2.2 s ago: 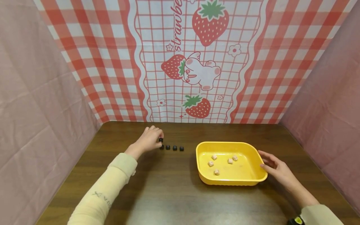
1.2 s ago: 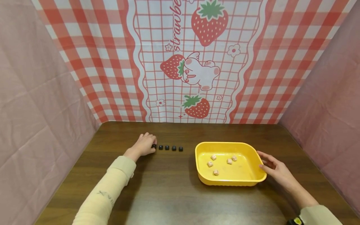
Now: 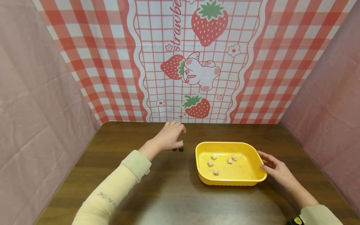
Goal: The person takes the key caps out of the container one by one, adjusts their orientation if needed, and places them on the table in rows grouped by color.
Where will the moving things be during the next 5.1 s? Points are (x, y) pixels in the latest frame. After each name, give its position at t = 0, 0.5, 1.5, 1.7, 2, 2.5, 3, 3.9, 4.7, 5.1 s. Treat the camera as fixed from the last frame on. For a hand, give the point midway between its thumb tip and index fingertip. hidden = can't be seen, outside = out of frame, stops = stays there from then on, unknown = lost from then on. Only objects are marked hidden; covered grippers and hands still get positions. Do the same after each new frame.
pale pink key cap: (216, 173) (216, 173) hidden hidden hidden hidden (209, 154) (186, 151) (181, 156) (182, 156)
left hand: (187, 137) (208, 148) (220, 171) (219, 171) (219, 171) (220, 165) (212, 156) (189, 152) (184, 156) (185, 155)

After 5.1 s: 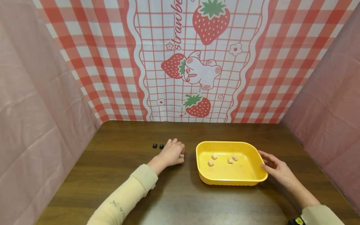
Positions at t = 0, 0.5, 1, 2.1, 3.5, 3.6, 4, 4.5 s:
pale pink key cap: (211, 163) (211, 163) (211, 163) hidden hidden hidden (198, 148) (182, 147)
left hand: (185, 155) (191, 148) (207, 150) (216, 162) (212, 155) (211, 154) (201, 149) (184, 148)

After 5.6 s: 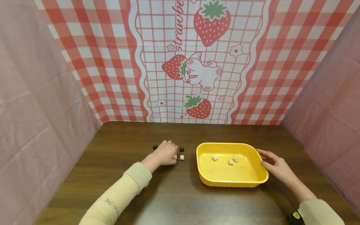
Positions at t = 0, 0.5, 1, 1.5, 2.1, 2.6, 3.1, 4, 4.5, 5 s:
left hand: (178, 157) (181, 152) (195, 146) (210, 147) (220, 154) (222, 157) (222, 158) (221, 159) (215, 153) (202, 146)

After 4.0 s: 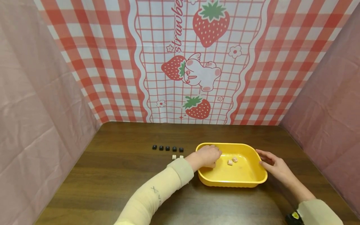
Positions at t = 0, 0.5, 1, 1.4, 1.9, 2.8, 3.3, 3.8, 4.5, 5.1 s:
pale pink key cap: hidden hidden hidden (187, 146) (174, 149) (168, 156) hidden hidden (167, 157) (167, 157)
left hand: (220, 159) (215, 154) (202, 147) (190, 145) (178, 149) (171, 156) (177, 150) (203, 148) (230, 157) (237, 162)

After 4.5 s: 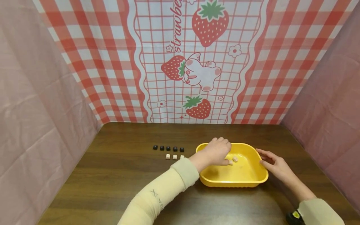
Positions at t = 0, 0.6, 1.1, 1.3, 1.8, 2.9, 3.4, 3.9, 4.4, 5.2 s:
pale pink key cap: (231, 162) hidden hidden hidden hidden hidden hidden hidden (195, 146) (167, 149)
left hand: (231, 157) (237, 161) (236, 162) (236, 162) (235, 161) (234, 163) (228, 158) (216, 151) (197, 146) (170, 149)

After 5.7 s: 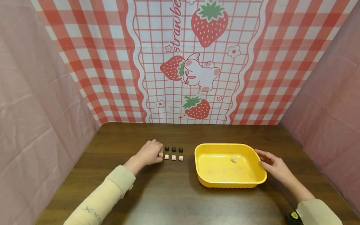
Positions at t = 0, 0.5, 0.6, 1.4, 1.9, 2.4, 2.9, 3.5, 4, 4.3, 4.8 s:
left hand: (164, 155) (162, 156) (163, 157) (182, 144) (203, 140) (221, 144) (237, 152) (239, 158) (238, 160) (237, 162) (232, 163)

